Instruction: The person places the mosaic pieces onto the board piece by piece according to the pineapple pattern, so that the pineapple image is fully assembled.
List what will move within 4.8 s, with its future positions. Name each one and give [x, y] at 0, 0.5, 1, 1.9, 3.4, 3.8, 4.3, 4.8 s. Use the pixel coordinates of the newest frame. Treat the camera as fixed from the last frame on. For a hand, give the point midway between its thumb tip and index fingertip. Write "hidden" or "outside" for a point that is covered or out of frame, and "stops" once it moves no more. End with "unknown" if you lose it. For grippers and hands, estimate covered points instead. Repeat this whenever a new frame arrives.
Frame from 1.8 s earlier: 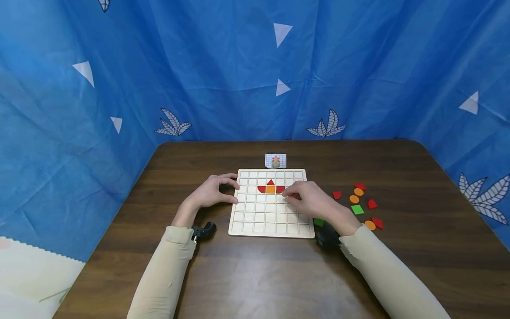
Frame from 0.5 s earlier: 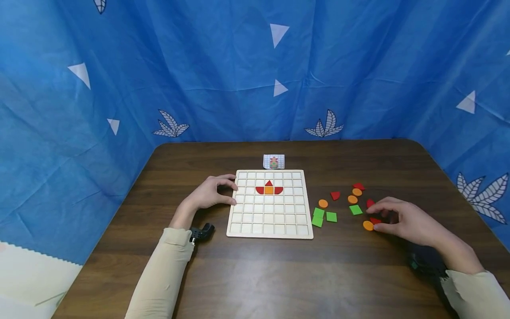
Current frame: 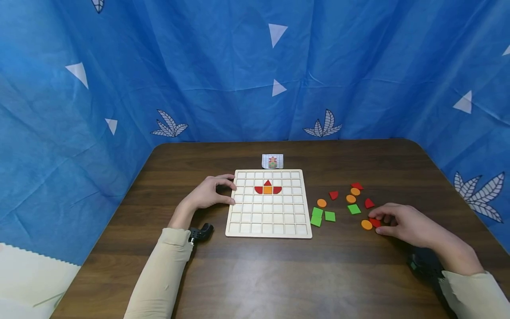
red quarter-circle piece: [375, 222] [376, 221] [363, 210] [306, 195] [263, 194] [259, 196] stops
right hand: [374, 228] [375, 226] [364, 215] [306, 198] [261, 197] [258, 199] stops

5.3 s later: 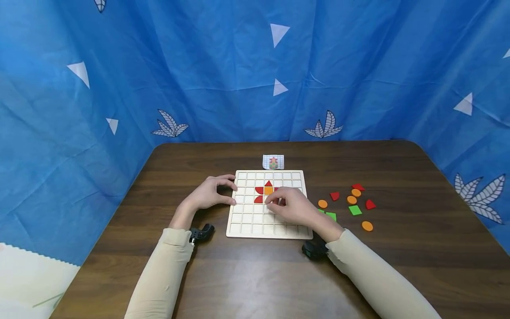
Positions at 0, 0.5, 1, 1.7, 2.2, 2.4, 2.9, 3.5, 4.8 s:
orange circle piece: [367, 226] [367, 226] [367, 226] [367, 226] [366, 227] [365, 226] [356, 216] [328, 200] [270, 195]
right hand: [266, 208] [299, 214] [338, 214] [367, 228] [368, 232] [368, 231] [358, 220] [329, 204] [271, 199]

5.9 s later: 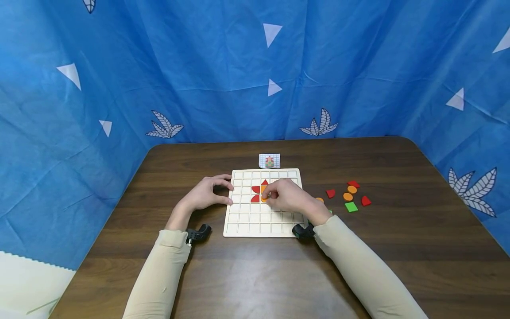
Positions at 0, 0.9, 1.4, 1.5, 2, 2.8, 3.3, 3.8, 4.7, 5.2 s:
red quarter-circle piece: [366, 201] [366, 201] [366, 201] [366, 201] [366, 201] [366, 203] [366, 202] [354, 197] [296, 185] [278, 187]
right hand: [265, 202] [296, 205] [339, 204] [346, 203] [365, 206] [368, 207] [365, 207] [351, 201] [293, 190] [275, 191]

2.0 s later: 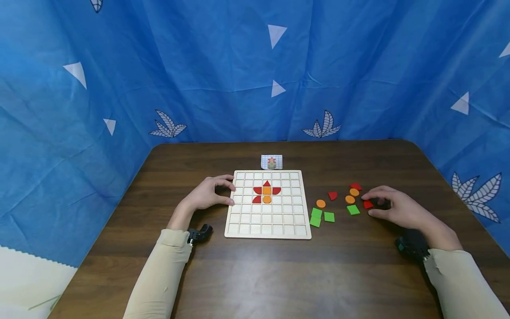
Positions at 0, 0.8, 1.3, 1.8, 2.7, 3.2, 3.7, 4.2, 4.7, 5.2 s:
red quarter-circle piece: [367, 205] [368, 206] [368, 205] [356, 199] [298, 187] [280, 188] [277, 194] [276, 198] stops
right hand: [367, 208] [370, 210] [367, 210] [353, 204] [295, 192] [277, 193] [275, 201] stops

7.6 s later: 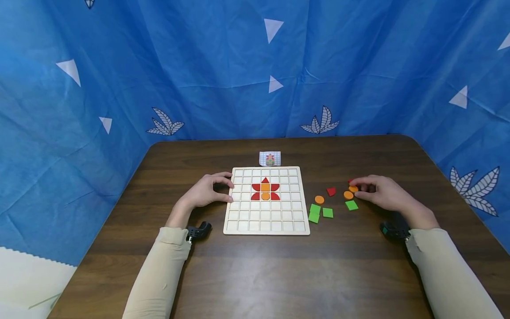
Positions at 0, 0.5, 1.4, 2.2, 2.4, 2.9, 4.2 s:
orange circle piece: [353, 189] [358, 193] [355, 188] [303, 183] [291, 188] [273, 194] [254, 207]
right hand: [355, 191] [358, 196] [354, 192] [303, 188] [289, 193] [272, 198] [253, 210]

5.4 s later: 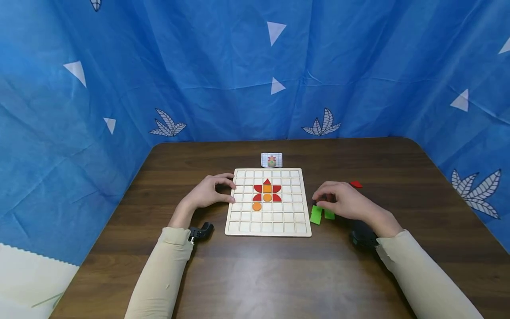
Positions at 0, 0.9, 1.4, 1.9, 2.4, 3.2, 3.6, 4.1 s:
green square piece: hidden [354, 209] [354, 212] [352, 212] [325, 198] [280, 196] [268, 205] [268, 206]
right hand: [317, 205] [356, 213] [357, 215] [353, 215] [326, 202] [279, 200] [269, 208] [268, 210]

